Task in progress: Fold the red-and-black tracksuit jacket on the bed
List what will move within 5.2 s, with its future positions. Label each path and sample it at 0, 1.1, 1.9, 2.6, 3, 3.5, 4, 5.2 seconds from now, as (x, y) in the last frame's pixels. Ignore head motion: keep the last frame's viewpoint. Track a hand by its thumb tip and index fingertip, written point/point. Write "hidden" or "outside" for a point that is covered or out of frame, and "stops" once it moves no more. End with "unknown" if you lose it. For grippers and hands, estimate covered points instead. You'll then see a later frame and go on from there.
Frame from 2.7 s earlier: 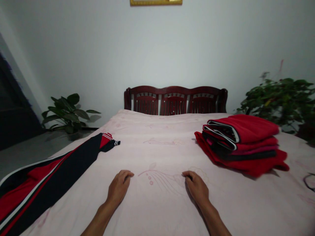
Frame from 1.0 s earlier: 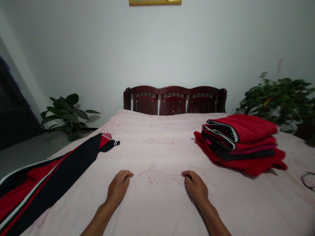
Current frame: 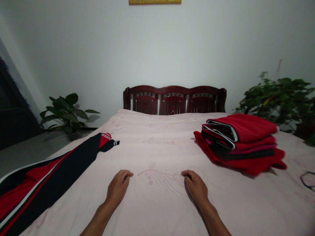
red-and-black tracksuit jacket: (42, 180) (42, 180) (42, 180) (42, 180) (43, 176) (109, 163) (123, 187) (143, 184)
left hand: (128, 177)/(133, 176) (128, 177)/(133, 175) (128, 177)/(133, 176) (93, 168)/(89, 159) (65, 172)/(58, 169) (115, 182)/(132, 169) (109, 189)/(109, 171) unknown
right hand: (188, 177)/(182, 173) (188, 177)/(183, 174) (188, 177)/(183, 174) (187, 177)/(183, 173) (187, 177)/(182, 173) (189, 176)/(185, 172) (160, 158)/(164, 152) (186, 167)/(181, 160)

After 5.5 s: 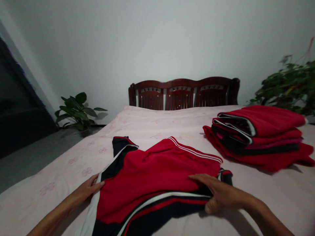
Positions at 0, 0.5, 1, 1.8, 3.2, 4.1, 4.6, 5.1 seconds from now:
red-and-black tracksuit jacket: (155, 178) (158, 185) (162, 157) (162, 159) (164, 165) (163, 168) (163, 169) (162, 177)
left hand: (107, 179)/(108, 174) (112, 180)/(122, 173) (104, 151)/(110, 147) (123, 166)/(122, 158) (129, 150)/(131, 151) (105, 173)/(109, 174) (117, 168)/(121, 158) (105, 171)/(108, 168)
right hand: (207, 203)/(189, 176) (226, 166)/(220, 155) (213, 124)/(215, 118) (181, 187)/(173, 176) (165, 199)/(165, 181) (202, 153)/(205, 155) (201, 159)/(200, 151) (215, 165)/(211, 161)

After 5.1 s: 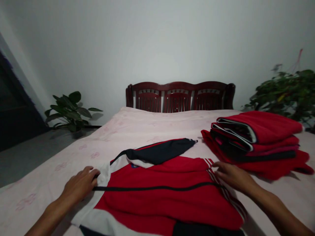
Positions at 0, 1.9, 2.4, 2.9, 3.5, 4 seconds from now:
red-and-black tracksuit jacket: (160, 189) (157, 180) (159, 184) (160, 177) (163, 185) (165, 167)
left hand: (97, 179)/(100, 175) (114, 149)/(112, 149) (110, 158)/(111, 155) (113, 164)/(115, 158) (103, 230)/(125, 195) (119, 168)/(120, 170)
right hand: (215, 172)/(210, 168) (176, 121)/(175, 111) (195, 151)/(198, 154) (205, 157)/(204, 155) outside/(221, 234) (216, 144)/(207, 144)

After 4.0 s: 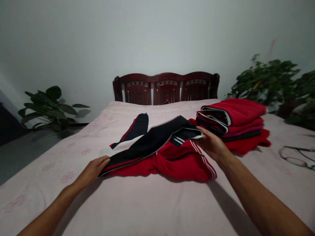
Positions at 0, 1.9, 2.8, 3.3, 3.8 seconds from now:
red-and-black tracksuit jacket: (155, 154) (156, 169) (156, 170) (157, 173) (158, 176)
left hand: (112, 160)/(114, 162) (89, 185)/(95, 184) (92, 192)/(102, 180) (90, 199)/(93, 201) (83, 220)/(96, 214)
right hand: (198, 130)/(192, 130) (212, 162)/(217, 169) (180, 140)/(175, 138) (220, 172)/(214, 168) unknown

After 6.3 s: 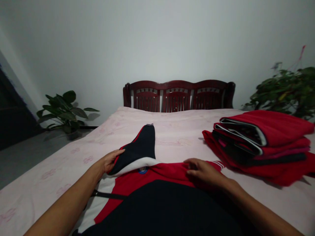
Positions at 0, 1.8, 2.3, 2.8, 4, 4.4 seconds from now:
red-and-black tracksuit jacket: (162, 197) (156, 197) (162, 204) (166, 211) (167, 211) (175, 210)
left hand: (128, 153)/(130, 154) (126, 168)/(130, 171) (129, 173)/(124, 177) (129, 174)/(124, 178) (130, 177)/(125, 181) (109, 168)/(111, 167)
right hand: (188, 174)/(184, 167) (160, 147)/(159, 145) (188, 159)/(186, 151) (203, 176)/(203, 174) (231, 173)/(231, 172) unknown

